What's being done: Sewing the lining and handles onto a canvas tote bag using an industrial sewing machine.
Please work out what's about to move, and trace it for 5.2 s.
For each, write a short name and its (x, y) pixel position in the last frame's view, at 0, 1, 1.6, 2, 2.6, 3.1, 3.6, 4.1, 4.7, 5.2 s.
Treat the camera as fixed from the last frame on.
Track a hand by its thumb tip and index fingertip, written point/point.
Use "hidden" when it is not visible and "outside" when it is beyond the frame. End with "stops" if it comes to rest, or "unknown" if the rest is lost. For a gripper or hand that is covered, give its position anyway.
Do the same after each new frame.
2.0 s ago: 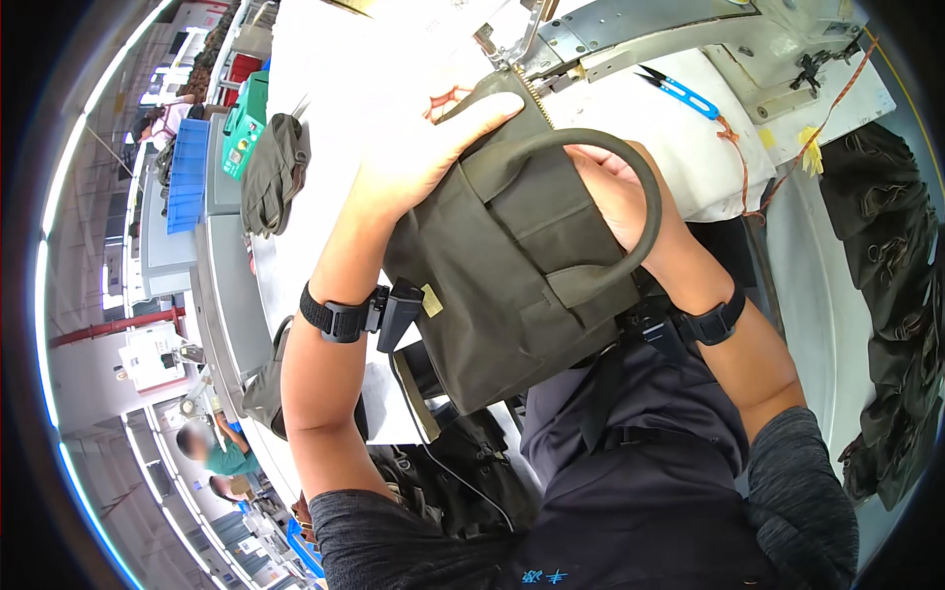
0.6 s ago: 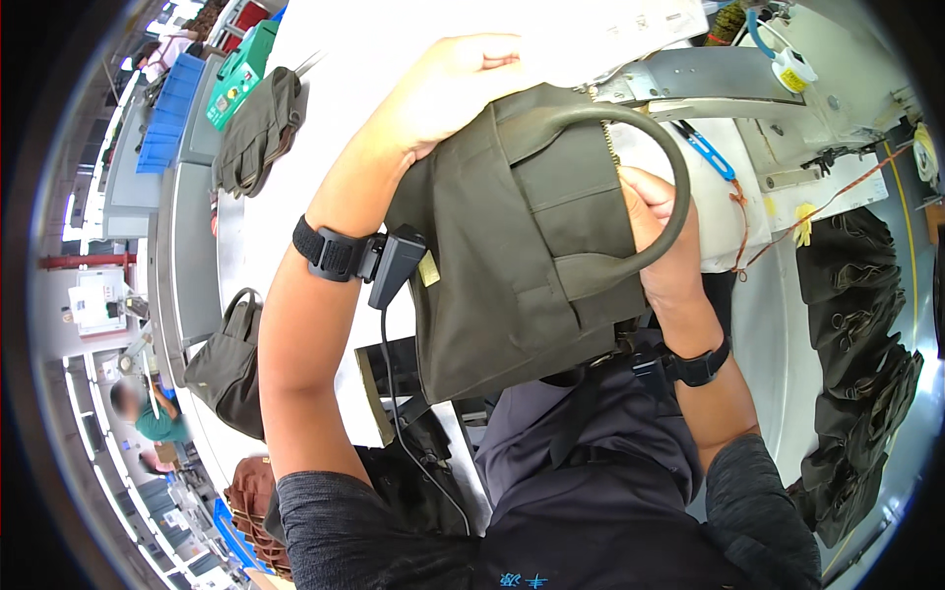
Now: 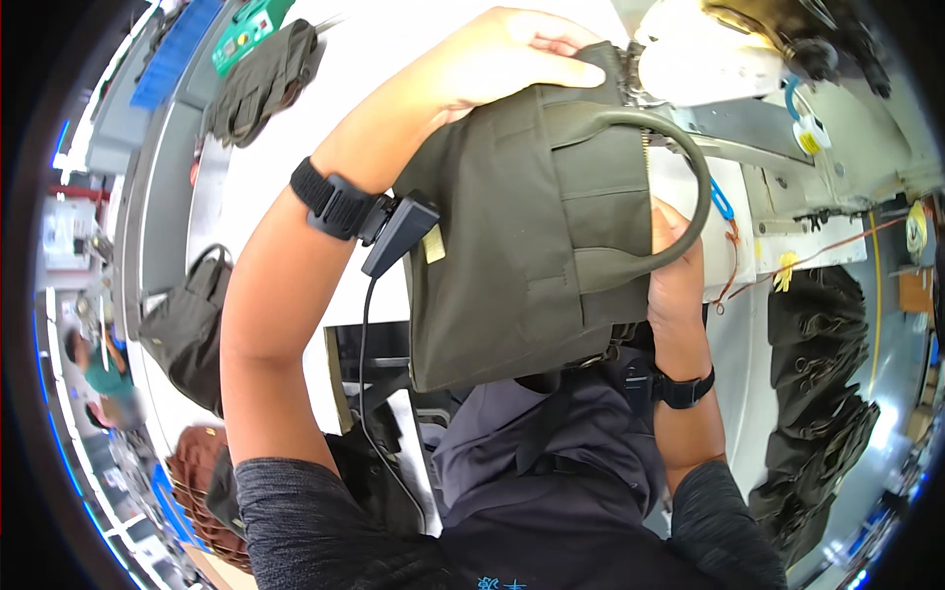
olive canvas tote bag with zipper: (529, 229) (537, 236) (530, 252) (540, 274) (562, 273) (538, 273) (532, 255) (535, 254) (529, 322) (527, 267)
left hand: (591, 80)/(600, 59) (609, 78)/(612, 69) (574, 54)/(576, 48) (593, 365)/(632, 336) (583, 307)/(605, 316) (581, 311)/(603, 318) (579, 309)/(604, 314) (583, 308)/(598, 314) (659, 260)/(691, 226) (513, 225)/(505, 212)
right hand: (650, 199)/(612, 196) (637, 218)/(645, 263) (643, 275)/(627, 290) (641, 295)/(619, 301) (645, 299)/(608, 320) (639, 308)/(610, 339) (613, 288)/(593, 311) (610, 284)/(591, 309) (609, 284)/(592, 297) (611, 291)/(601, 329)

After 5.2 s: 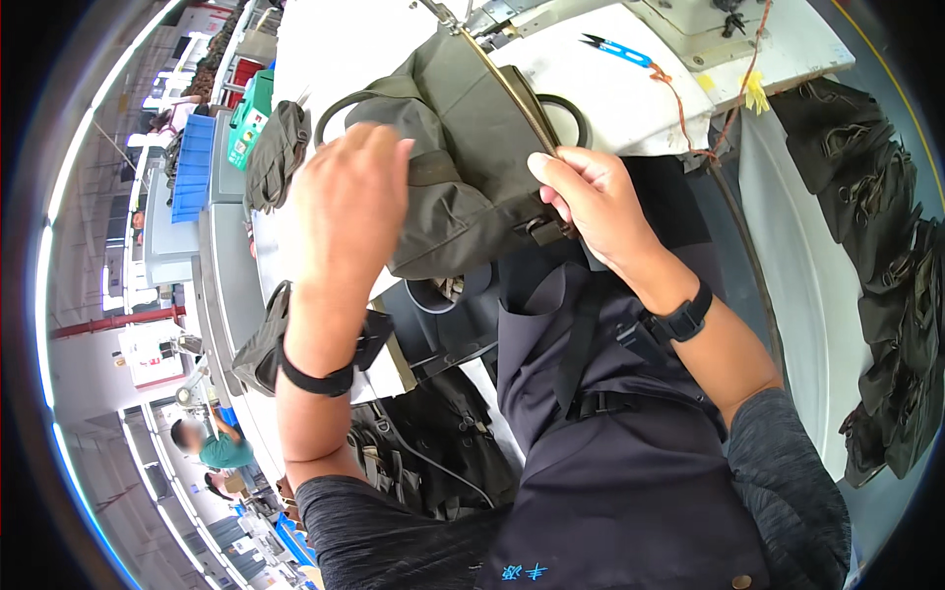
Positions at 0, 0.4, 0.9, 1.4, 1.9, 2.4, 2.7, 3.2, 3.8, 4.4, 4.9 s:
olive canvas tote bag with zipper: (450, 170) (434, 113) (422, 109) (420, 112) (408, 105) (401, 95) (410, 94) (404, 99) (394, 82) (388, 71) (390, 73)
left hand: (412, 143)/(402, 138) (502, 131)/(484, 85) (502, 127)/(481, 75) (486, 94)/(471, 50) (485, 96)/(477, 53) (474, 81)/(472, 52) (497, 121)/(464, 62) (476, 107)/(470, 80) (481, 84)/(473, 67) (463, 62)/(458, 48) (458, 56)/(456, 44)
right hand: (532, 161)/(547, 197) (527, 162)/(540, 205) (535, 156)/(543, 198) (521, 124)/(525, 161) (508, 108)/(519, 145) (487, 77)/(482, 99) (480, 67)/(494, 104) (484, 67)/(494, 92) (492, 59)/(485, 79) (481, 42)/(479, 65) (490, 61)/(501, 76)

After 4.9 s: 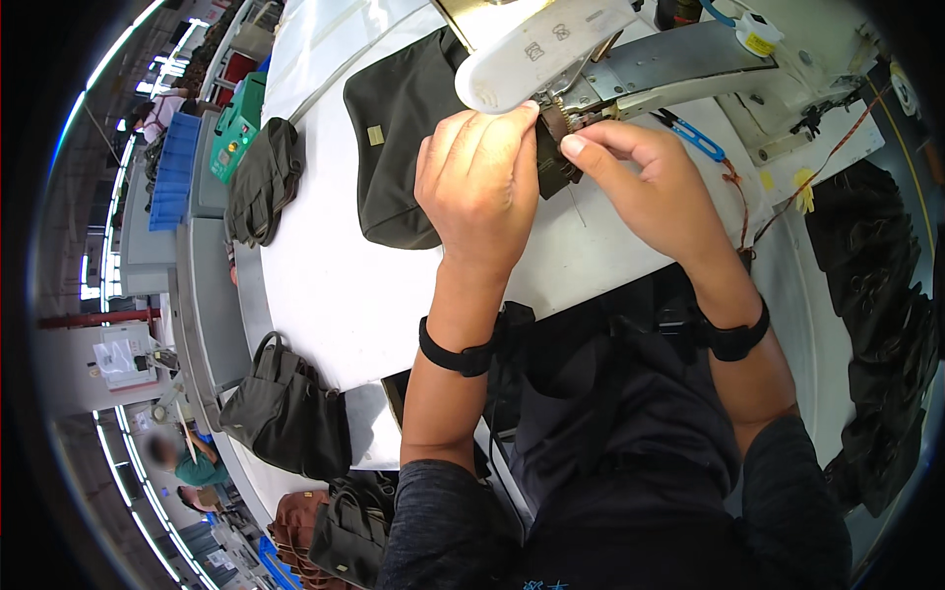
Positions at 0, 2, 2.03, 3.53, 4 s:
olive canvas tote bag with zipper: (431, 130) (505, 254) (506, 253) (516, 274) (540, 268)
left hand: (525, 122)/(530, 108) (533, 126)/(521, 129) (534, 123)/(525, 126) (538, 117)/(557, 94) (543, 122)/(532, 99)
right hand: (571, 141)/(571, 155) (620, 103)/(604, 95) (619, 104)/(604, 95) (630, 107)/(587, 93) (648, 87)/(601, 66)

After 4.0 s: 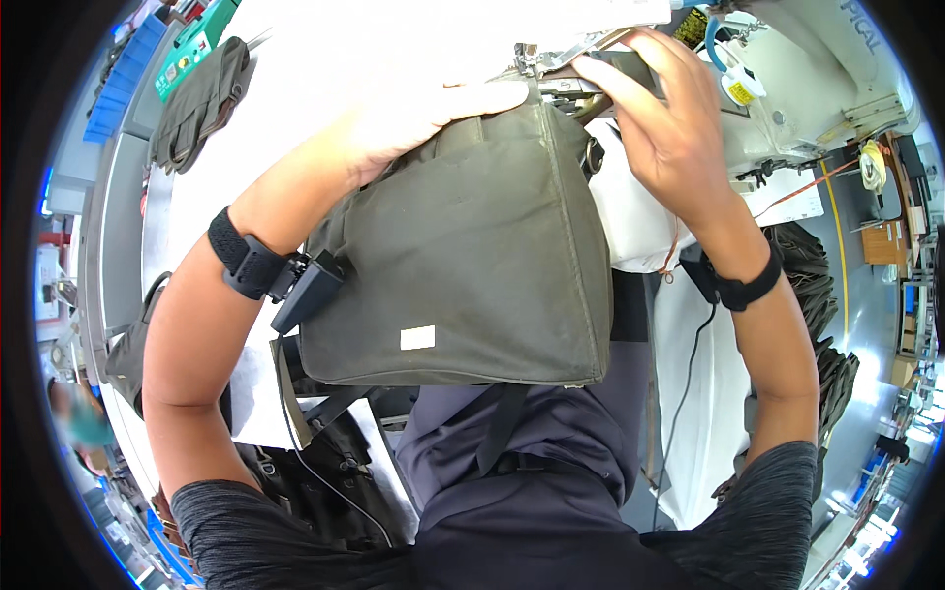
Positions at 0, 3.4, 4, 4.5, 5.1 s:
olive canvas tote bag with zipper: (465, 243) (476, 247) (490, 242) (476, 244) (473, 243)
left hand: (512, 98)/(505, 77) (505, 92)/(526, 93) (491, 91)/(497, 74) (493, 98)/(490, 92) (490, 116)/(484, 102)

